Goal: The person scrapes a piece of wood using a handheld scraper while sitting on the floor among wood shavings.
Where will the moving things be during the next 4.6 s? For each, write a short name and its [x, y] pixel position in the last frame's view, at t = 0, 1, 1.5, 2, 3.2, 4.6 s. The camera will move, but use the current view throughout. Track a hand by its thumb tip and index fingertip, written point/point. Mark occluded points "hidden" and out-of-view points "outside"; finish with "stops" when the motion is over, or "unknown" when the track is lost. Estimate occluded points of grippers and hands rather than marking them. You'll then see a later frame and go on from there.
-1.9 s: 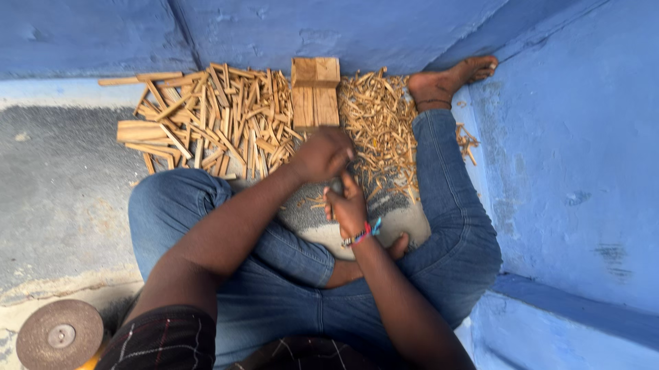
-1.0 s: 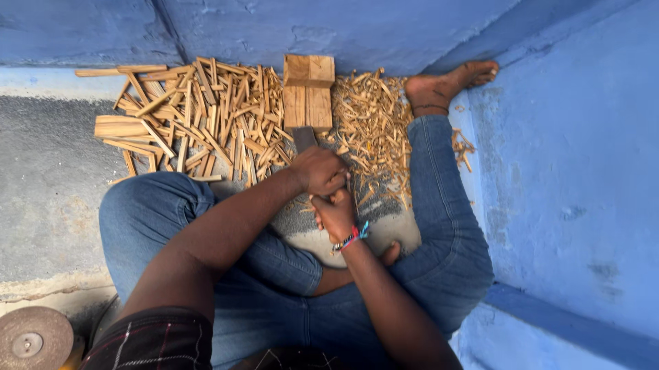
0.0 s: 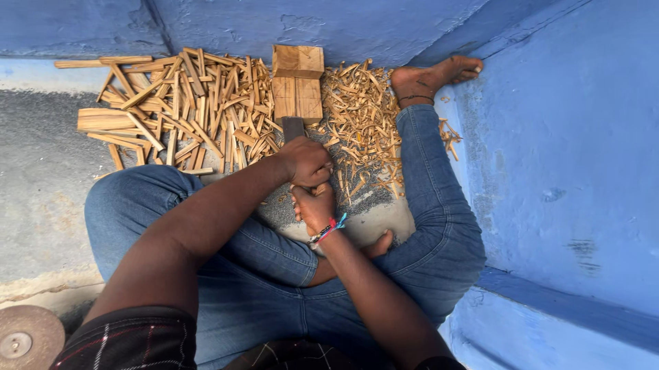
flat-bladed metal scraper: [300, 149] [298, 127] [296, 120] [299, 109] [323, 141] [316, 146]
left hand: [326, 172]/[321, 172] [326, 152]/[320, 151] [326, 132]/[325, 129] [283, 111]/[288, 100] [284, 123]/[288, 112] [294, 126]/[293, 110]
right hand: [291, 188]/[296, 190] [292, 164]/[297, 166] [291, 151]/[295, 149] [296, 135]/[303, 116] [320, 164]/[327, 146] [317, 173]/[321, 154]

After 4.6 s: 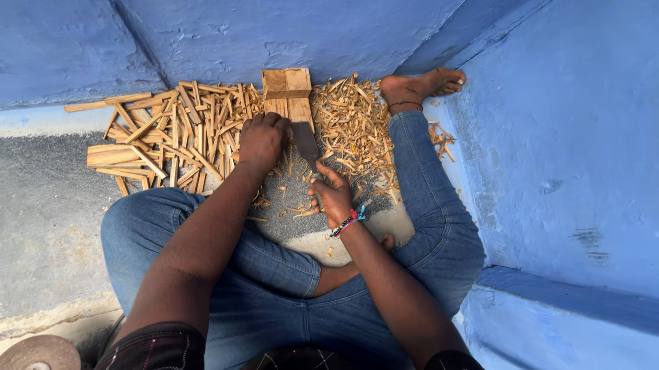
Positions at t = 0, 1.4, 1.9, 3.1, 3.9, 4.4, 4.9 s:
flat-bladed metal scraper: [310, 156] [295, 166] [298, 166] [312, 162] [309, 163] [299, 170] [294, 160]
left hand: [287, 138]/[286, 124] [330, 172]/[316, 179] [331, 170]/[319, 178] [283, 138]/[287, 131] [282, 136]/[285, 129] [328, 178]/[320, 180] [322, 171]/[326, 172]
right hand: [312, 182]/[316, 164] [301, 199]/[301, 198] [302, 197]/[302, 194] [311, 189]/[318, 171] [309, 190]/[316, 171] [298, 203]/[301, 196] [296, 196]/[298, 196]

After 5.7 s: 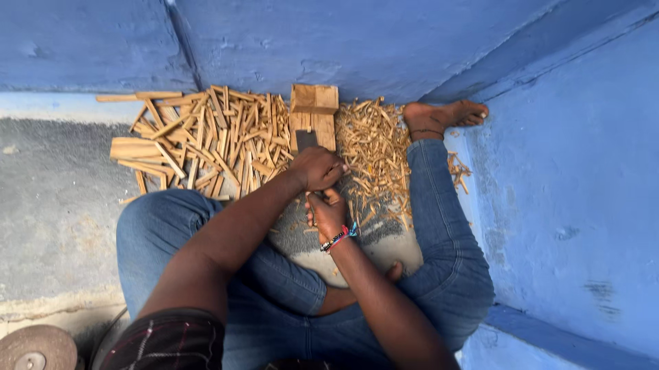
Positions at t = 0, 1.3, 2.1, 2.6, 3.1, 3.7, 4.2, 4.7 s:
flat-bladed metal scraper: [312, 160] [327, 146] [359, 171] [344, 169] [337, 174] [334, 174] [331, 160] [327, 160]
thin wooden stick: [310, 124] hidden [309, 142] [321, 145] [319, 154] [332, 156] [364, 175] hidden
left hand: [343, 170]/[337, 173] [291, 132]/[291, 138] [311, 145]/[314, 137] [312, 131]/[314, 143] [317, 142]/[316, 157] [324, 148]/[318, 164] [364, 154]/[350, 169] [386, 151]/[385, 136]
right hand: [306, 194]/[310, 194] [333, 159]/[331, 146] [360, 191]/[362, 176] [343, 190]/[346, 176] [337, 192]/[339, 177] [333, 195]/[338, 178] [327, 190]/[332, 169] [325, 187]/[328, 176]

